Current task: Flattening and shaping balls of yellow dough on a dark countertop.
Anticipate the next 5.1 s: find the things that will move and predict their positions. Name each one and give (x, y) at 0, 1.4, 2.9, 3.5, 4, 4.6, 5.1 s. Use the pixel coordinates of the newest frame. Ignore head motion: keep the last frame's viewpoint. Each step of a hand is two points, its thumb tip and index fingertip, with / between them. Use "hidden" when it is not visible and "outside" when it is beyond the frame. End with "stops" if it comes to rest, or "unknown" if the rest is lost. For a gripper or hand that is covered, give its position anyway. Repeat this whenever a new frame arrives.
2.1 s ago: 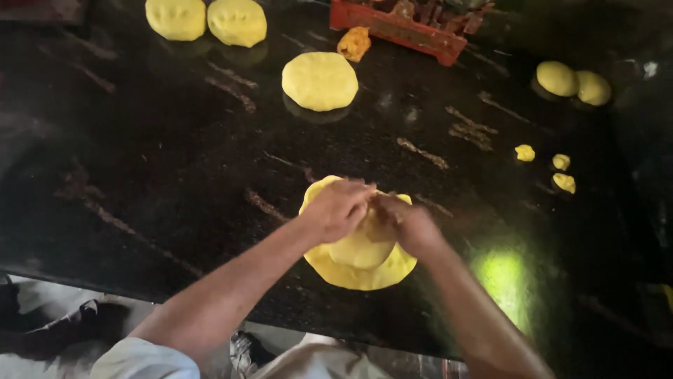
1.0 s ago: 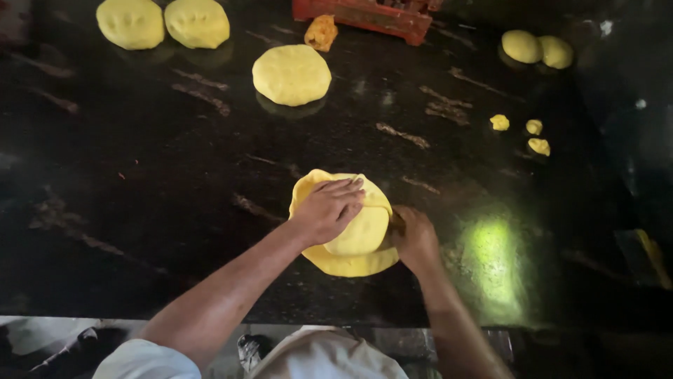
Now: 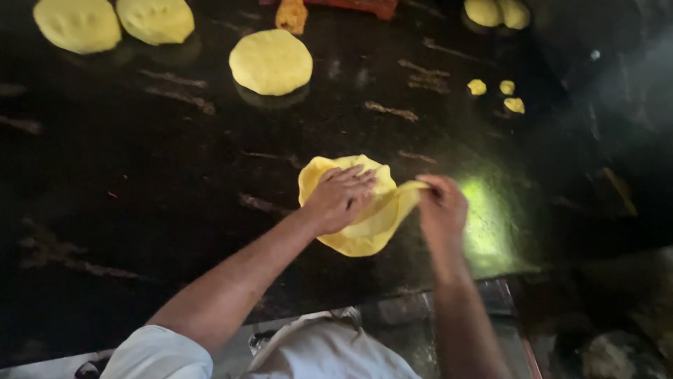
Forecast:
yellow dough round wrapped around filling: (352, 207) (343, 204) (394, 200) (375, 210) (371, 210) (367, 214) (366, 215)
left hand: (370, 198)/(375, 184) (365, 181)/(376, 159) (387, 201)/(348, 193) (387, 200)/(373, 171) (393, 223)/(382, 187) (382, 219)/(378, 194) (384, 220)/(378, 190)
right hand: (423, 188)/(421, 178) (371, 191)/(371, 184) (403, 179)/(379, 153) (404, 200)/(398, 175) (407, 165)/(403, 157) (421, 200)/(416, 188) (433, 201)/(433, 195)

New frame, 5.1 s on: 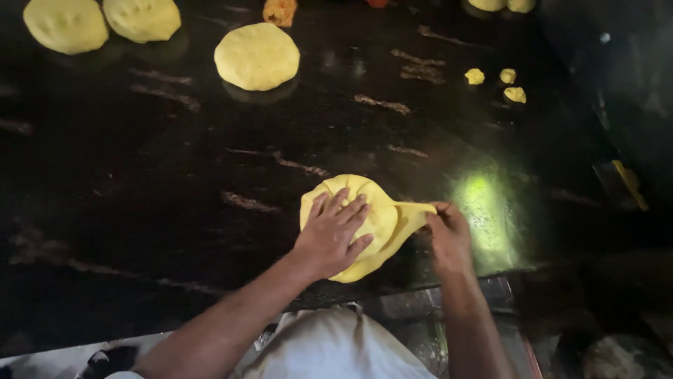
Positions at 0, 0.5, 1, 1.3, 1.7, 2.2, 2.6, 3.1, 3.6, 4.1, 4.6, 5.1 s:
yellow dough round wrapped around filling: (354, 227) (346, 223) (348, 228) (350, 227) (354, 218) (352, 208) (340, 207) (339, 210) (345, 210) (345, 211) (344, 215) (343, 222)
left hand: (370, 236)/(365, 204) (368, 221)/(367, 190) (373, 244)/(370, 204) (344, 196)/(328, 157) (346, 220)/(314, 187) (345, 213)/(318, 181) (383, 222)/(362, 185) (363, 212)/(360, 182) (367, 234)/(359, 195) (359, 235)/(360, 206) (337, 211)/(343, 180) (363, 238)/(343, 189)
right hand: (425, 212)/(425, 206) (349, 242)/(353, 211) (408, 241)/(410, 230) (383, 235)/(395, 222) (372, 207)/(383, 176) (388, 183)/(375, 168) (360, 148)/(359, 143) (380, 196)/(372, 186) (405, 162)/(400, 157) (402, 202)/(401, 194) (364, 217)/(358, 209) (351, 240)/(346, 199)

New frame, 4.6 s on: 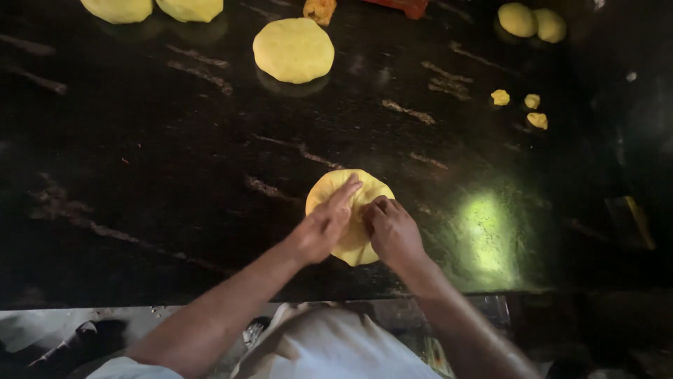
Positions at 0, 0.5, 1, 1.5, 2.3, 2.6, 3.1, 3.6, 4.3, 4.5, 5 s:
yellow dough round wrapped around filling: (351, 216) (351, 222) (354, 231) (351, 220) (339, 208) (346, 212) (350, 210) (383, 198) (372, 60) stops
left hand: (347, 209)/(356, 180) (369, 239)/(355, 189) (348, 177)/(335, 143) (351, 190)/(356, 180) (375, 222)/(355, 182) (315, 187)/(310, 152) (312, 186)/(283, 168) (353, 206)/(329, 140) (221, 235)/(200, 210) (232, 221)/(219, 197) (320, 197)/(314, 171)
right hand: (372, 219)/(366, 211) (357, 241)/(356, 200) (359, 198)/(361, 161) (347, 252)/(364, 209) (360, 194)/(357, 172) (353, 184)/(356, 146) (387, 172)/(395, 156) (417, 198)/(424, 149) (309, 263)/(301, 225) (316, 248)/(318, 219) (334, 240)/(332, 216)

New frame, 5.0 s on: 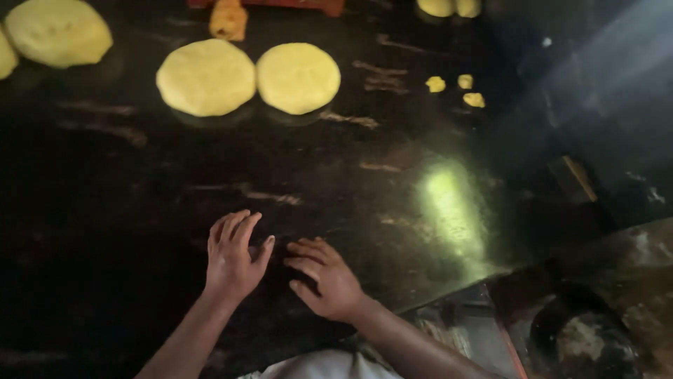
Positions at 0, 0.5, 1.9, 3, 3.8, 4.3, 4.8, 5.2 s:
yellow dough ball: (435, 5) (435, 5) hidden (299, 230) (299, 265) (310, 254) stops
small yellow dough scrap: (435, 84) (435, 84) (435, 84) (435, 84) (296, 264) (292, 272) (288, 281) (288, 281)
left hand: (269, 241)/(256, 215) (258, 219)/(225, 197) (271, 227)/(243, 211) (285, 262)/(256, 239) (271, 289)/(253, 273) (231, 313)/(206, 292) (229, 317)/(219, 296) (229, 322)/(222, 301)
right hand: (292, 286)/(285, 261) (395, 182)/(386, 169) (459, 16)/(448, 8) (420, 118)/(424, 102) (300, 249)/(295, 241) (270, 226)/(265, 191) (328, 186)/(319, 200) (362, 259)/(359, 234)

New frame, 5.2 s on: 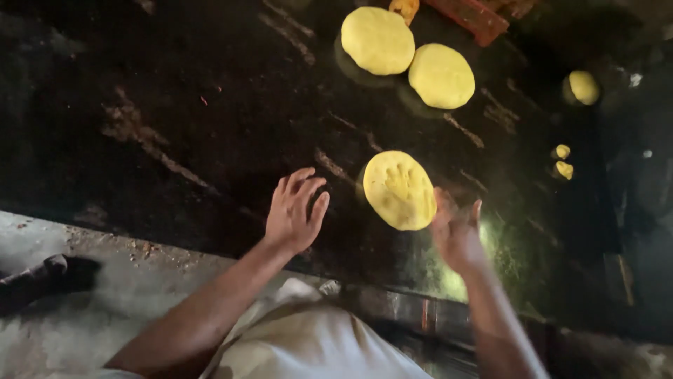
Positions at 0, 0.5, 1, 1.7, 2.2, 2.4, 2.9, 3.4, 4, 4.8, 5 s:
yellow dough ball: (400, 191) (403, 187) (390, 189) (381, 181) (381, 184) (383, 192) (379, 181) (384, 193) (381, 201) (378, 194) (376, 203)
left hand: (327, 193)/(322, 179) (328, 195)/(322, 181) (329, 193)/(322, 179) (329, 183)/(324, 169) (393, 170)/(387, 150) (391, 171)/(391, 147) (414, 230)/(410, 193) (408, 268)/(407, 233) (368, 169)/(348, 156) (342, 186)/(346, 155) (337, 176)/(339, 159)
right hand: (427, 218)/(428, 201) (377, 226)/(375, 207) (347, 207)/(358, 181) (371, 155)/(367, 145) (386, 179)/(389, 153) (409, 164)/(398, 151) (414, 215)/(407, 187) (425, 212)/(413, 198) (400, 222)/(389, 216) (357, 180)/(356, 154) (361, 160)/(357, 151)

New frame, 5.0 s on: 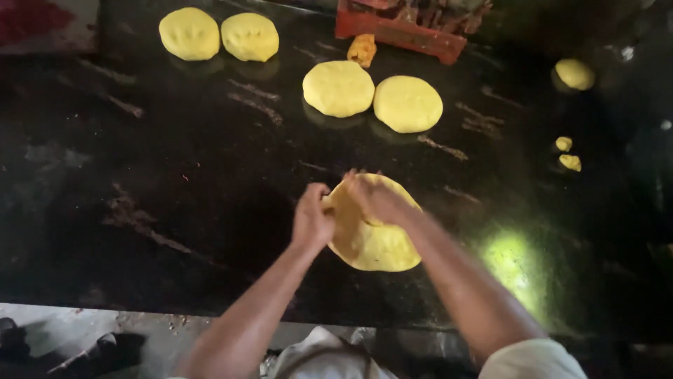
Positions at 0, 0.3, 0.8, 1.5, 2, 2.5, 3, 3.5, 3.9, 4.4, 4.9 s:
yellow dough ball: (374, 222) (376, 214) (379, 207) (381, 216) (380, 224) (373, 220) (369, 244) (376, 229) (378, 223) (369, 221) (374, 220)
left hand: (330, 205)/(327, 188) (329, 210)/(321, 191) (324, 212)/(324, 194) (362, 283)/(368, 260) (343, 212)/(335, 201) (327, 200)/(319, 187) (345, 192)/(346, 181) (368, 175)/(369, 160) (392, 193)/(395, 176) (398, 205)/(400, 186) (409, 251)/(412, 218)
right hand: (350, 184)/(348, 176) (350, 208)/(344, 187) (355, 266)/(355, 239) (404, 279)/(398, 265) (367, 230)/(363, 221) (363, 204)/(359, 185) (362, 187)/(361, 174) (388, 188)/(395, 175) (411, 181)/(418, 172) (420, 187)/(431, 182) (435, 209)/(444, 206)

